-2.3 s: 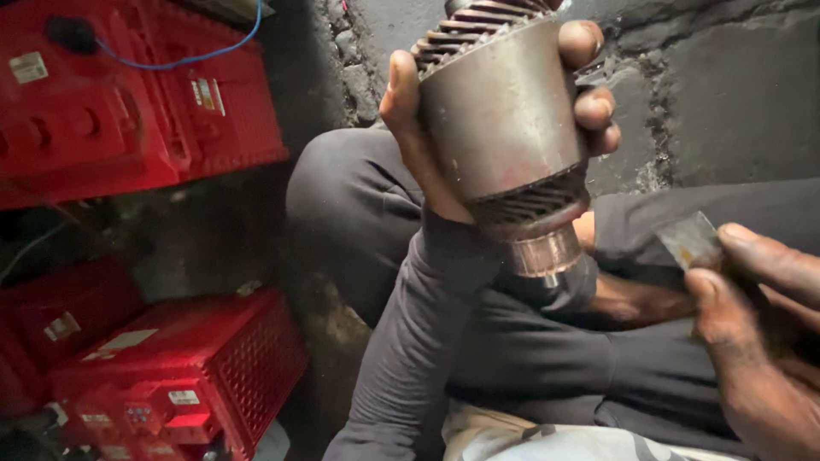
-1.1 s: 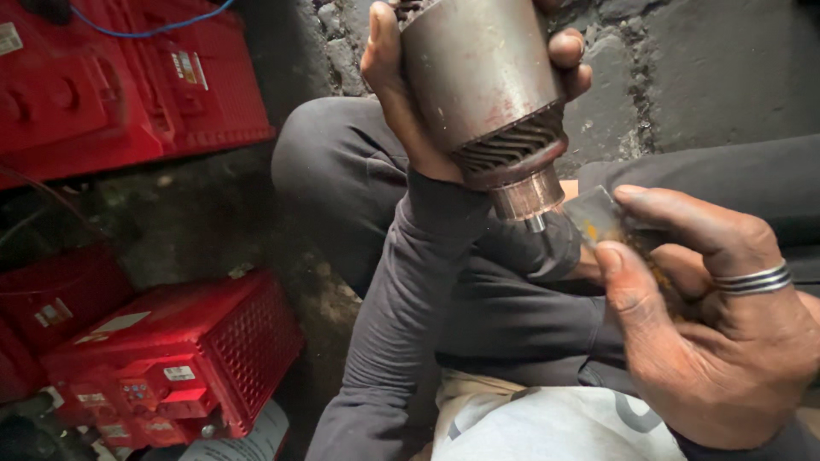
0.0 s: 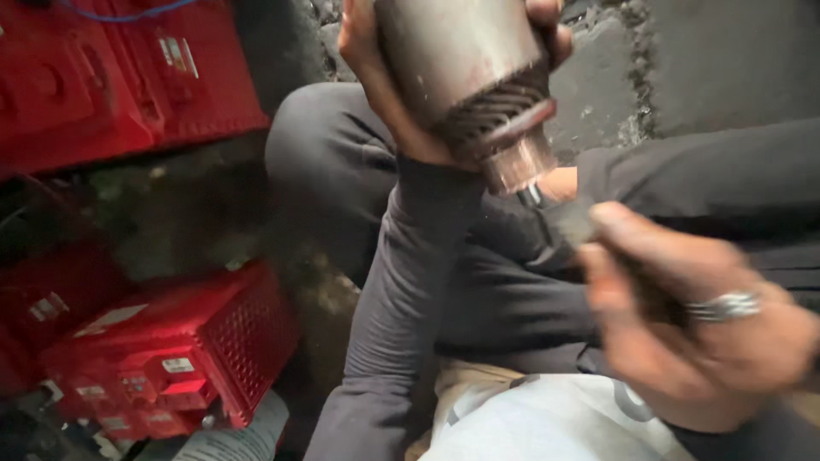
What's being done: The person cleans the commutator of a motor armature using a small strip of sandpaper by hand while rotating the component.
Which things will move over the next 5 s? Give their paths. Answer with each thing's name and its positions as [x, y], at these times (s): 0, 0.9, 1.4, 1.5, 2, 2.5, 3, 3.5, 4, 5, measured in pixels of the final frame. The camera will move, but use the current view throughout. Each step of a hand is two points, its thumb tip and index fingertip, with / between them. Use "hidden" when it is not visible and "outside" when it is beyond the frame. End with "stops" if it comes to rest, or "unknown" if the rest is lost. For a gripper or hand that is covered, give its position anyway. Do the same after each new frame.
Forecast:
motor armature: [461, 45] [466, 28] [481, 49] [480, 48] [490, 54] [491, 59] [493, 55] [499, 54] [517, 53] [496, 61]
flat metal blade: [583, 230] [614, 198] [582, 185] [584, 178] [590, 172] [575, 172] [568, 172] [568, 170] [576, 163] [555, 152]
left hand: [346, 32]/[494, 5] [359, 20]/outside [405, 17]/outside [406, 17]/outside [433, 38]/[463, 7] [412, 26]/[487, 8] [415, 31]/[479, 14] [491, 47]/[459, 12] [549, 77]/[491, 19] [498, 54]/[476, 13]
right hand: [588, 259]/[607, 232] [609, 213]/[632, 181] [582, 194]/[598, 190] [585, 198]/[596, 194] [592, 188]/[606, 184] [569, 188]/[579, 194] [573, 193]/[581, 204] [566, 186]/[578, 195] [578, 187]/[589, 201] [555, 171]/[578, 191]

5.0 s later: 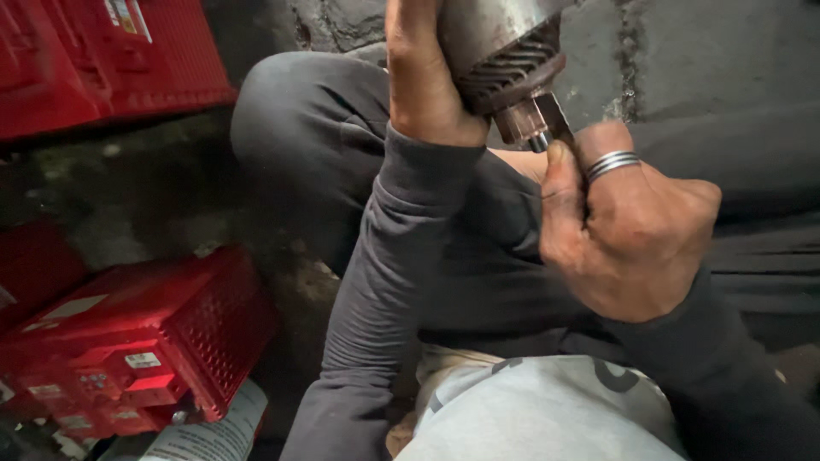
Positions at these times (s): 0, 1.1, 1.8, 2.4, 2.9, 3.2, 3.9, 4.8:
motor armature: [500, 23] [495, 31] outside [404, 6] outside outside outside [410, 19]
flat metal blade: [559, 125] [647, 130] [579, 59] outside outside outside hidden hidden
left hand: [505, 13]/outside [405, 0]/outside outside outside outside outside outside outside
right hand: [558, 146]/[580, 169] [641, 157]/[646, 170] [449, 117]/outside outside outside outside [532, 35]/[523, 7] [508, 118]/[538, 75]

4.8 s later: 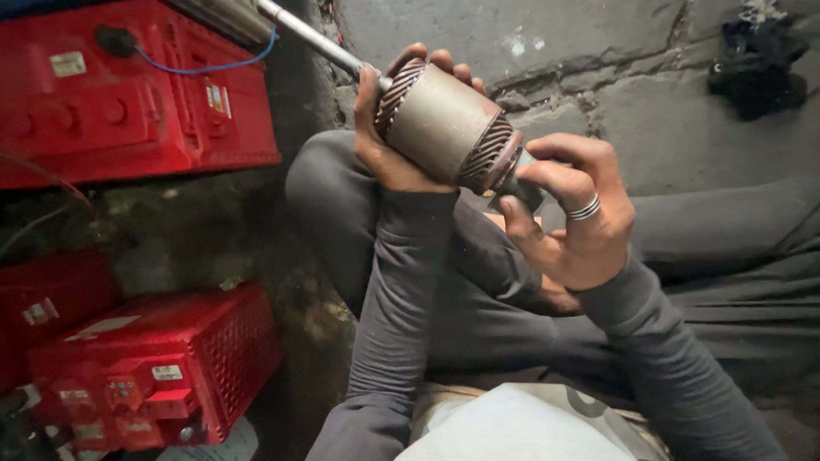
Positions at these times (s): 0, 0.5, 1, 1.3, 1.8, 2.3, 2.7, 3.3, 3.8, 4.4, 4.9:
motor armature: [439, 123] [456, 124] [466, 132] [464, 133] [480, 147] [478, 145] [480, 144] [473, 144] [480, 143] [477, 155] [478, 157]
small sandpaper strip: [519, 183] [491, 221] [520, 221] [525, 227] [558, 235] [570, 234] [565, 233] [569, 241] [585, 242] [554, 277] [570, 247]
left hand: [359, 76]/[415, 49] [378, 71]/[438, 54] [388, 74]/[445, 65] [392, 79]/[454, 68] [384, 87]/[464, 82] [371, 90]/[462, 84] [379, 86]/[467, 86] [378, 81]/[466, 82] [380, 82]/[469, 80] [381, 84]/[475, 91] [382, 90]/[473, 100]
right hand: [507, 197]/[528, 171] [537, 174]/[551, 156] [528, 212]/[519, 198] [554, 188]/[556, 177] [531, 208]/[550, 185] [563, 188]/[558, 174] [552, 212]/[560, 191] [539, 220]/[557, 201] [549, 201]/[547, 196] [550, 200]/[522, 206] [568, 213]/[537, 222]

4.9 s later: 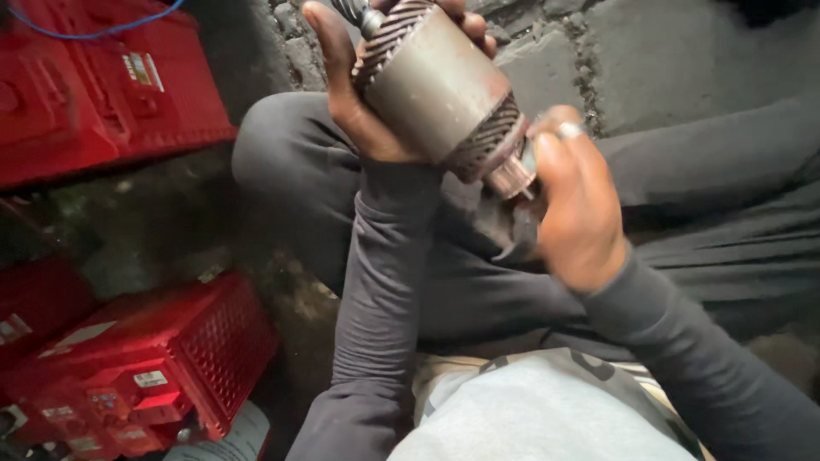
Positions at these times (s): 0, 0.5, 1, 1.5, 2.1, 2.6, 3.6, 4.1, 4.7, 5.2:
motor armature: [436, 87] [435, 111] [442, 61] [415, 75] [431, 77] [438, 73] [474, 157] [521, 169] [534, 162] [520, 166]
small sandpaper strip: [529, 164] [517, 220] [529, 134] [515, 153] [498, 163] [526, 158] [502, 240] hidden hidden hidden
left hand: [305, 22]/[414, 14] [300, 31]/[417, 17] [296, 32]/outside [276, 35]/[402, 0] [302, 41]/[419, 8] [292, 33]/outside [378, 70]/[519, 28] [459, 77]/[564, 69] [507, 86]/[572, 55] [510, 91]/[551, 25]
right hand: [550, 137]/[517, 155] [534, 146]/[484, 192] [510, 134]/[524, 111] [516, 141]/[526, 114] [528, 132]/[532, 106] [539, 100]/[523, 114] [511, 260]/[479, 269] [524, 283]/[505, 280] [517, 256]/[501, 238] [499, 250]/[489, 223]

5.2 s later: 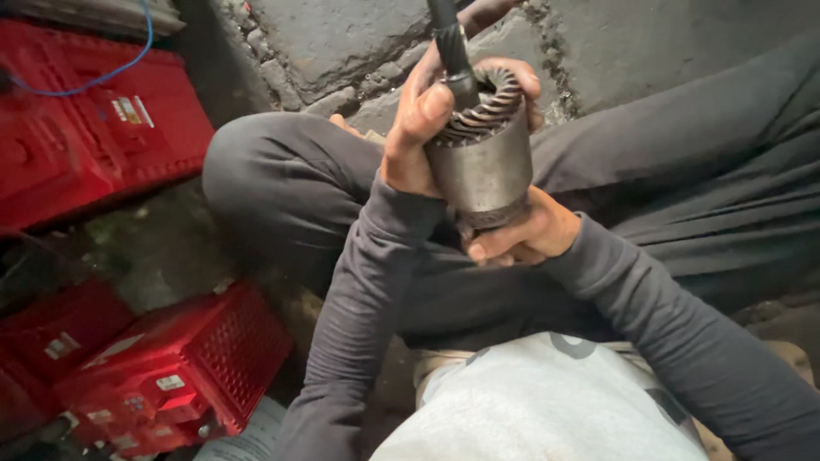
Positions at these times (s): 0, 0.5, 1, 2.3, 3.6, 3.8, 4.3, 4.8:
motor armature: [480, 160] [468, 161] [540, 110] outside outside stops
left hand: [439, 96]/[485, 17] [377, 132]/outside [496, 219]/outside outside [538, 12]/outside outside [495, 9]/outside [519, 33]/outside
right hand: [477, 241]/[468, 215] [464, 237]/[452, 183] [496, 161]/[526, 88] [518, 22]/[528, 4] [594, 87]/outside [509, 165]/[467, 37] [549, 39]/[542, 8] [541, 35]/[533, 8]

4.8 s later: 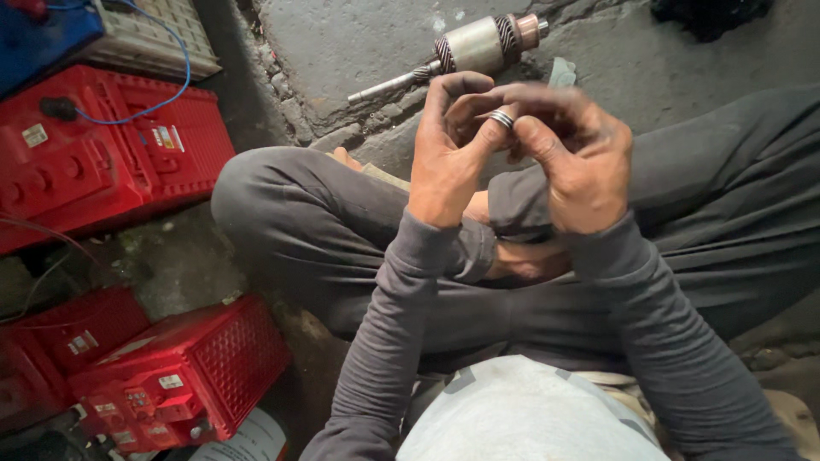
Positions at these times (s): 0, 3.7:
right hand: [518, 126]/[510, 104] [438, 387]/[437, 381]

